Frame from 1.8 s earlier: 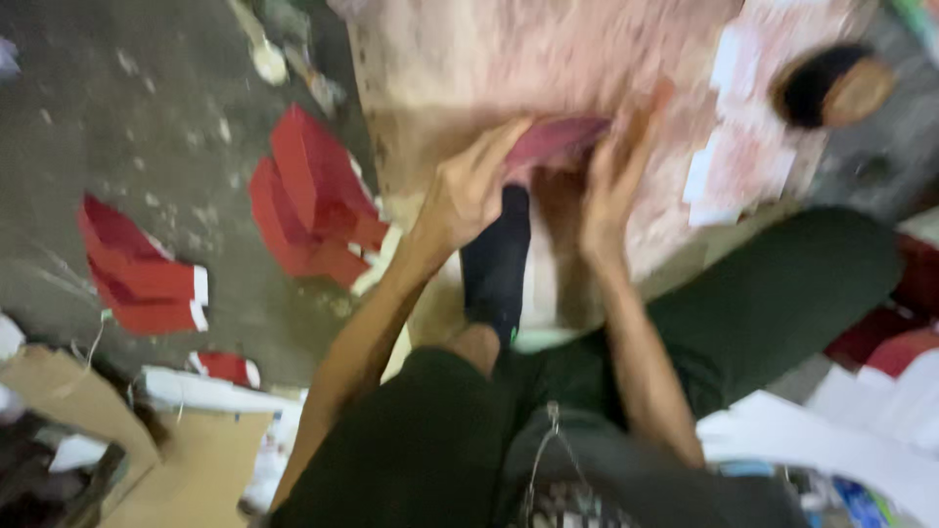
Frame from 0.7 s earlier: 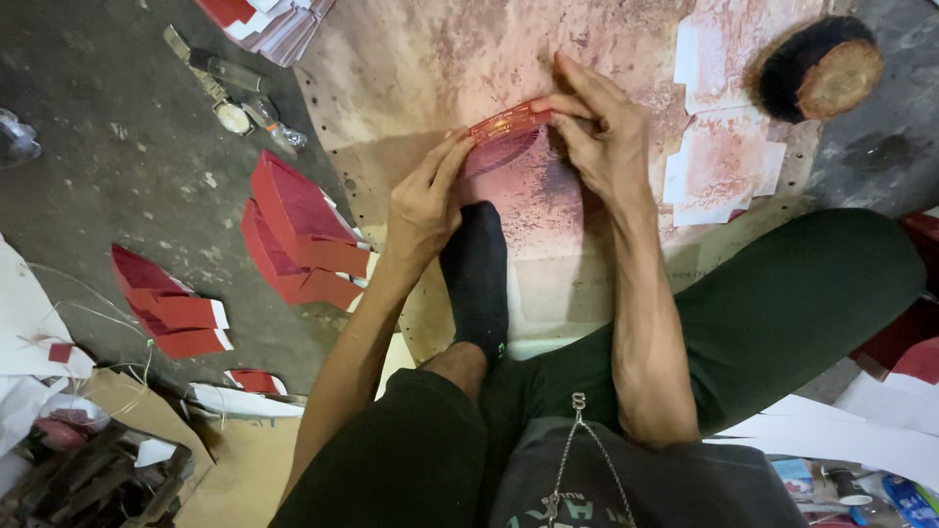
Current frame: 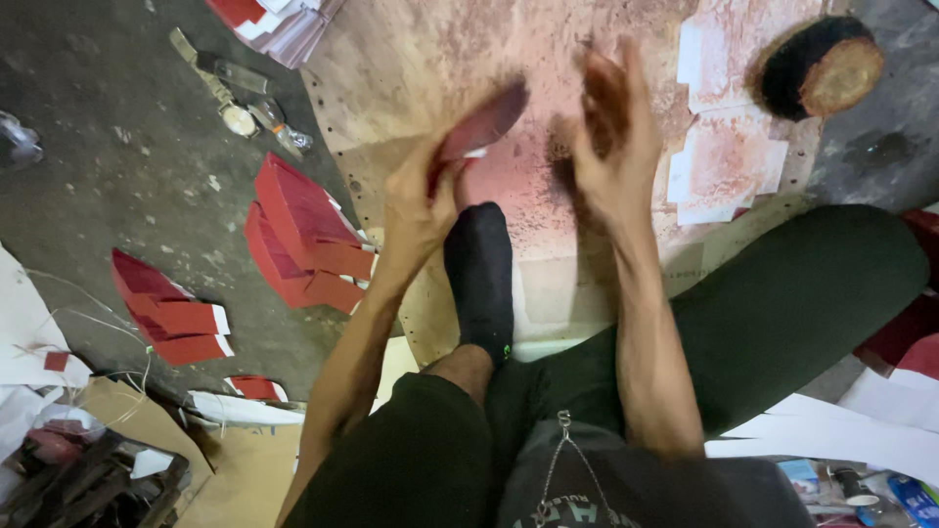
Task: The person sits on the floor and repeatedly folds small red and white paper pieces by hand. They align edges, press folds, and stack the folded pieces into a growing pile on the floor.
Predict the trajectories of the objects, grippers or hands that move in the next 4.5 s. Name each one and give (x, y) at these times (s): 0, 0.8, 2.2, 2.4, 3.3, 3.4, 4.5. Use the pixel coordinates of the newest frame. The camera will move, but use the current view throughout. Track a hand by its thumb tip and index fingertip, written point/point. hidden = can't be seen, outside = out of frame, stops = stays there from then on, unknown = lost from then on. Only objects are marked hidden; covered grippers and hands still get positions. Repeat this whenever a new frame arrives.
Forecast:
red and white paper piece: (478, 126) (531, 99) (590, 96) (594, 78) (594, 104) (599, 95) (581, 93)
round black pad with wooden top: (819, 69) (819, 69) (819, 69) (819, 69) outside outside (610, 100)
left hand: (454, 165)/(453, 123) (502, 126)/(507, 78) (571, 131)/(594, 94) (571, 132)/(594, 99) (569, 148)/(586, 103) (568, 146)/(584, 100) (577, 137)/(559, 41)
right hand: (564, 126)/(622, 52) (528, 160)/(544, 106) (615, 105)/(727, 38) (603, 121)/(710, 51) outside outside (605, 128)/(645, 86)

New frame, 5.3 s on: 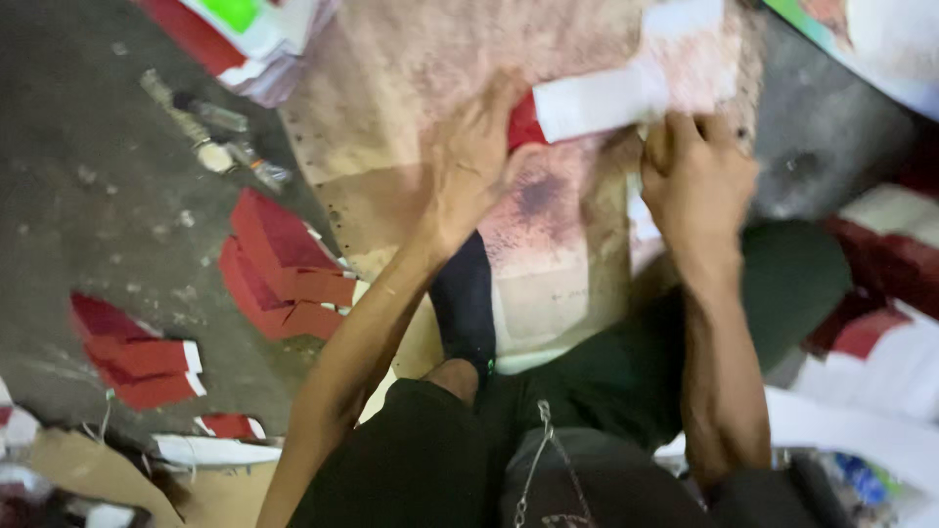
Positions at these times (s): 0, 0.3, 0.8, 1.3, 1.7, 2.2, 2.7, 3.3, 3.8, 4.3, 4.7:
red and white paper piece: (558, 111) (544, 99) (553, 123) (546, 132) (544, 111) (555, 128) (532, 101) (558, 111) (413, 82) stops
red and white paper piece: hidden hidden hidden hidden hidden hidden hidden hidden (553, 111) (589, 115) (581, 134)
round black pad with wooden top: (678, 139) (573, 134) (645, 127) (601, 105) (661, 77) (664, 73) (573, 110) (722, 73) stops
left hand: (544, 144)/(518, 64) (536, 139)/(512, 51) (549, 159)/(526, 83) (543, 166)/(518, 88) (518, 163)/(563, 125) (543, 152)/(528, 77) (537, 146)/(522, 87) (506, 133)/(521, 75) (537, 75)/(550, 21) (535, 132)/(562, 74) (554, 154)/(561, 99)
right hand: (643, 143)/(660, 91) (550, 121)/(584, 68) (637, 130)/(670, 94) (579, 139)/(612, 94) (646, 109)/(691, 68) (616, 79)/(657, 39) (570, 130)/(604, 89) (540, 152)/(652, 62) (555, 150)/(628, 60) (701, 169)/(759, 130) (594, 202)/(616, 176)

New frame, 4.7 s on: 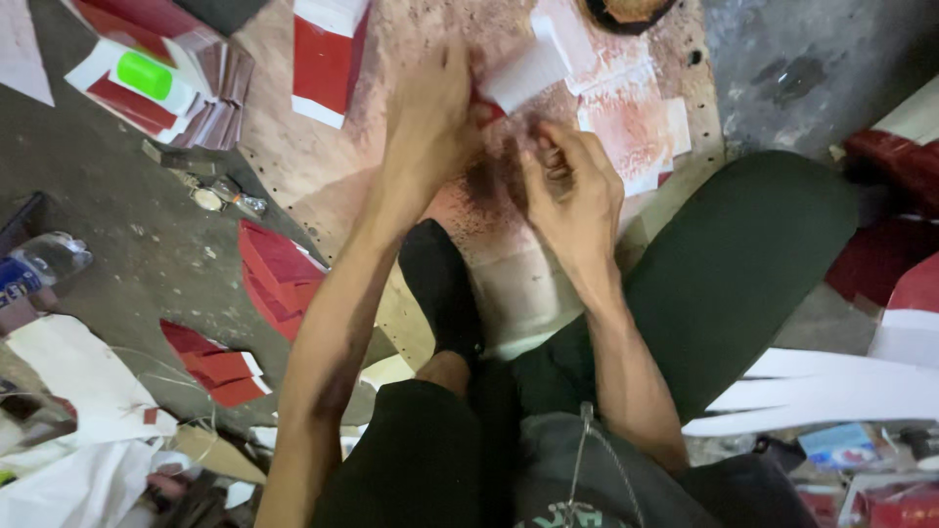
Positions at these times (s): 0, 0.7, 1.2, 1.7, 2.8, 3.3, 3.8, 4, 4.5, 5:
red and white paper piece: (511, 85) (446, 199) (454, 189) (453, 198) (449, 216) (458, 202) (458, 202) (454, 201) (452, 196) (444, 207)
left hand: (489, 113)/(477, 53) (445, 215)/(440, 185) (431, 195)/(443, 161) (435, 234)/(434, 194) (455, 244)/(438, 200) (455, 243)/(439, 201) (460, 241)/(442, 199) (460, 239)/(440, 197) (461, 241)/(438, 197) (460, 237)/(431, 193)
right hand: (530, 156)/(548, 123) (464, 199)/(481, 197) (509, 219)/(516, 205) (487, 151)/(497, 128) (483, 178)/(486, 160) (485, 171)/(494, 148) (479, 174)/(489, 152) (477, 173)/(485, 152) (477, 172)/(484, 156) (463, 176)/(471, 146)

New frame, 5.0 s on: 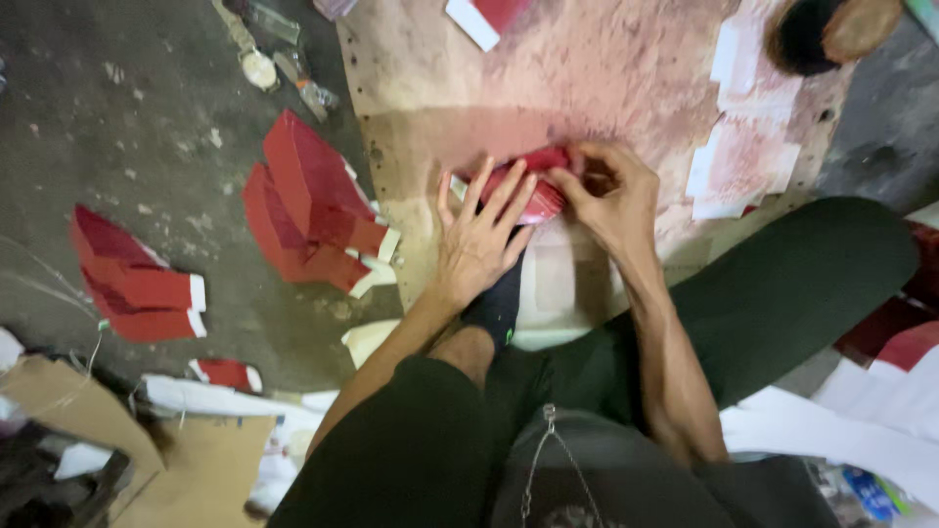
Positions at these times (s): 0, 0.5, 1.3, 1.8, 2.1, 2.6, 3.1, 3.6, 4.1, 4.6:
red and white paper piece: (531, 185) (530, 162) (514, 172) (524, 161) (533, 172) (528, 184) (524, 174) stops
left hand: (533, 221)/(531, 166) (531, 217)/(529, 165) (525, 221)/(521, 166) (528, 219)/(517, 162) (526, 223)/(520, 165) (527, 221)/(520, 165) (527, 227)/(517, 173) (526, 230)/(515, 178) (524, 229)/(512, 176) (524, 223)/(508, 170)
right hand: (562, 160)/(582, 133) (566, 150)/(579, 131) (558, 156)/(572, 134) (552, 155)/(572, 132) (562, 149)/(573, 134) (550, 161)/(566, 135) (550, 161)/(567, 137) (544, 167)/(564, 144) (552, 163)/(563, 144) (550, 157)/(557, 137)

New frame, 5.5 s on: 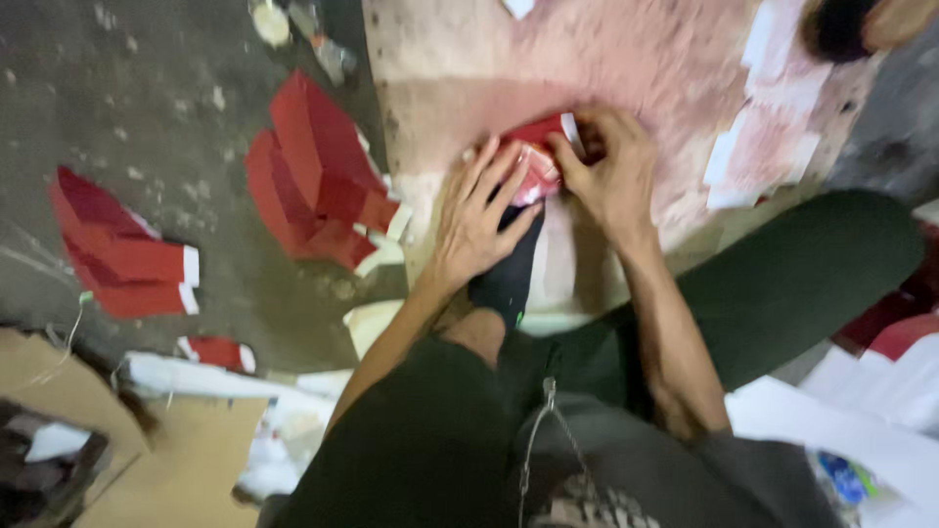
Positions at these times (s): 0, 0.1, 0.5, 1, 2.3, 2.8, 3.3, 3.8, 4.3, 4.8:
red and white paper piece: (534, 158) (533, 184) (538, 171) (532, 189) (519, 169) (519, 159) (522, 159) (522, 166) (519, 168) (520, 158)
left hand: (535, 220)/(524, 166) (535, 220)/(522, 165) (533, 224)/(517, 170) (533, 227)/(517, 172) (522, 225)/(510, 178) (523, 222)/(508, 174) (524, 223)/(508, 175) (520, 223)/(504, 181) (522, 228)/(506, 185) (520, 223)/(500, 178)
right hand: (560, 157)/(572, 133) (551, 159)/(571, 137) (562, 158)/(569, 140) (547, 168)/(562, 148) (539, 179)/(558, 159) (535, 167)/(551, 142) (537, 173)/(552, 145) (538, 172)/(551, 148) (520, 187)/(539, 153) (526, 171)/(546, 146)

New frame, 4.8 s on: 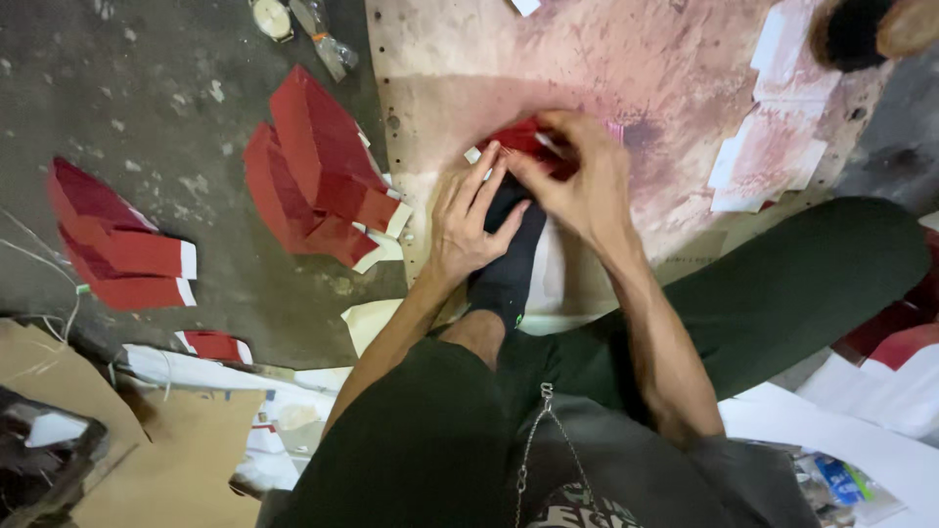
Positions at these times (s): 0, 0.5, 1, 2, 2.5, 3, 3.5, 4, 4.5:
red and white paper piece: (525, 6) (525, 6) (525, 6) (525, 6) (525, 6) outside outside (554, 214) (537, 221)
red and white paper piece: (519, 144) (513, 145) (511, 141) (538, 137) (591, 155) (604, 160) stops
left hand: (519, 211)/(499, 165) (517, 204)/(502, 165) (511, 201)/(496, 158) (540, 219)/(544, 157) (591, 196)/(595, 147) outside (565, 11)/outside (556, 239)/(557, 185) (528, 224)/(528, 189)
right hand: (526, 157)/(547, 130) (521, 163)/(544, 129) (523, 157)/(543, 126) (552, 171)/(559, 146) (627, 169)/(649, 142) (776, 154)/(889, 176) (907, 139)/outside (571, 226)/(574, 215) (558, 220)/(571, 226)

